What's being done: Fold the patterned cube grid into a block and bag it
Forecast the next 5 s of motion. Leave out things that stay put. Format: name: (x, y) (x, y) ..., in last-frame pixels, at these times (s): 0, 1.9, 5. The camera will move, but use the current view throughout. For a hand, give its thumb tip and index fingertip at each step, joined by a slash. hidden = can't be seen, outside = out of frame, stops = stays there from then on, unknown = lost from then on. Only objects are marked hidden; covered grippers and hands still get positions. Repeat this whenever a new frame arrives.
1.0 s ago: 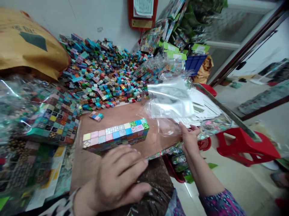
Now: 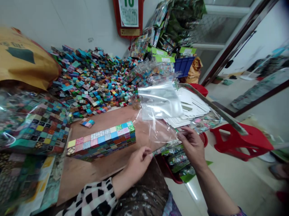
large clear plastic bag: (156, 126) (190, 138) (192, 190)
left hand: (151, 154)/(151, 152) (152, 152)/(155, 147) (138, 174)/(135, 176)
right hand: (179, 134)/(180, 128) (219, 123)/(216, 130) unknown

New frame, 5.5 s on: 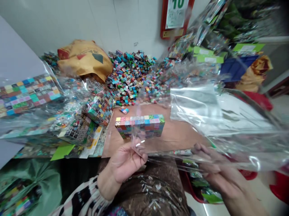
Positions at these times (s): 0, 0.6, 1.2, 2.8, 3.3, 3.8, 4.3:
large clear plastic bag: (203, 114) (203, 84) (233, 88) (138, 87) (135, 92) (138, 95) (140, 98)
left hand: (141, 144)/(136, 142) (133, 129)/(132, 129) (159, 129)/(157, 128) (111, 121)/(111, 118) (114, 123)/(114, 119) (117, 122)/(118, 119) (118, 121)/(119, 117)
right hand: (204, 158)/(205, 149) (195, 133)/(198, 132) (218, 138)/(227, 138) unknown

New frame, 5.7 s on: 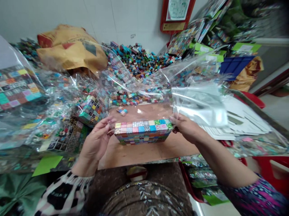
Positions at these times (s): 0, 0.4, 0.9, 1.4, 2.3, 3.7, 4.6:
large clear plastic bag: (144, 101) (144, 97) (142, 95) (141, 95) (137, 96) (137, 98) (139, 98)
left hand: (112, 124)/(112, 118) (109, 115)/(106, 114) (108, 120)/(103, 116) (108, 120)/(104, 117) (120, 124)/(118, 118) (120, 125)/(118, 119) (125, 131)/(116, 118)
right hand: (166, 116)/(173, 123) (166, 117)/(172, 122) (167, 118)/(173, 121) (166, 118)/(170, 120) (167, 117)/(169, 122) (172, 122)/(173, 125) (174, 123)/(175, 128)

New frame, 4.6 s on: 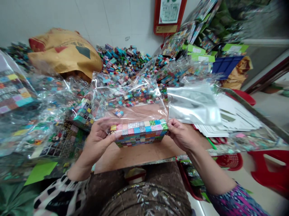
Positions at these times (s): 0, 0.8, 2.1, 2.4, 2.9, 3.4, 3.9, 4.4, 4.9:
large clear plastic bag: (133, 100) (134, 100) (147, 101) (150, 100) (153, 101) (155, 101) stops
right hand: (168, 124)/(170, 128) (168, 124)/(170, 128) (168, 123)/(169, 127) (168, 125)/(168, 127) (168, 128)/(170, 130) (169, 128)/(173, 130) (169, 128)/(172, 129) (169, 127)/(171, 130) (169, 132)/(171, 132)

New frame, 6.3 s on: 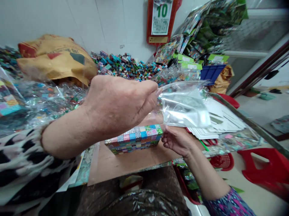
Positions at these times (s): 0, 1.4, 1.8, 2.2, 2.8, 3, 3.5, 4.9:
large clear plastic bag: (154, 113) (137, 112) (136, 114) (136, 115) (135, 115) (135, 115) (135, 116) (135, 118)
left hand: (160, 89)/(148, 101) (67, 123)/(76, 115) (101, 138)/(106, 142) (107, 140)/(108, 139) (108, 142)/(109, 141) (108, 140)/(110, 141) (107, 142)/(107, 140) (111, 142)/(108, 141)
right hand: (163, 127)/(164, 132) (155, 130)/(156, 128) (154, 128)/(155, 126) (155, 129)/(155, 126) (155, 129)/(155, 126) (155, 129)/(155, 126) (154, 128)/(154, 126) (155, 125)/(155, 129)

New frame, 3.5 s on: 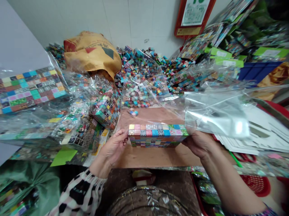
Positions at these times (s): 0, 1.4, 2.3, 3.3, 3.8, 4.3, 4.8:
multicolored patterned cube block: (158, 134) (158, 134) (158, 134) (156, 135) (154, 134) (154, 134) (152, 134)
large clear plastic bag: (158, 111) (157, 113) (157, 113) (157, 113) (163, 116) (167, 117) (165, 117)
right hand: (178, 127)/(177, 125) (178, 124)/(178, 128) (179, 134)/(181, 136) (172, 140)/(180, 123) (176, 129)/(178, 124) stops

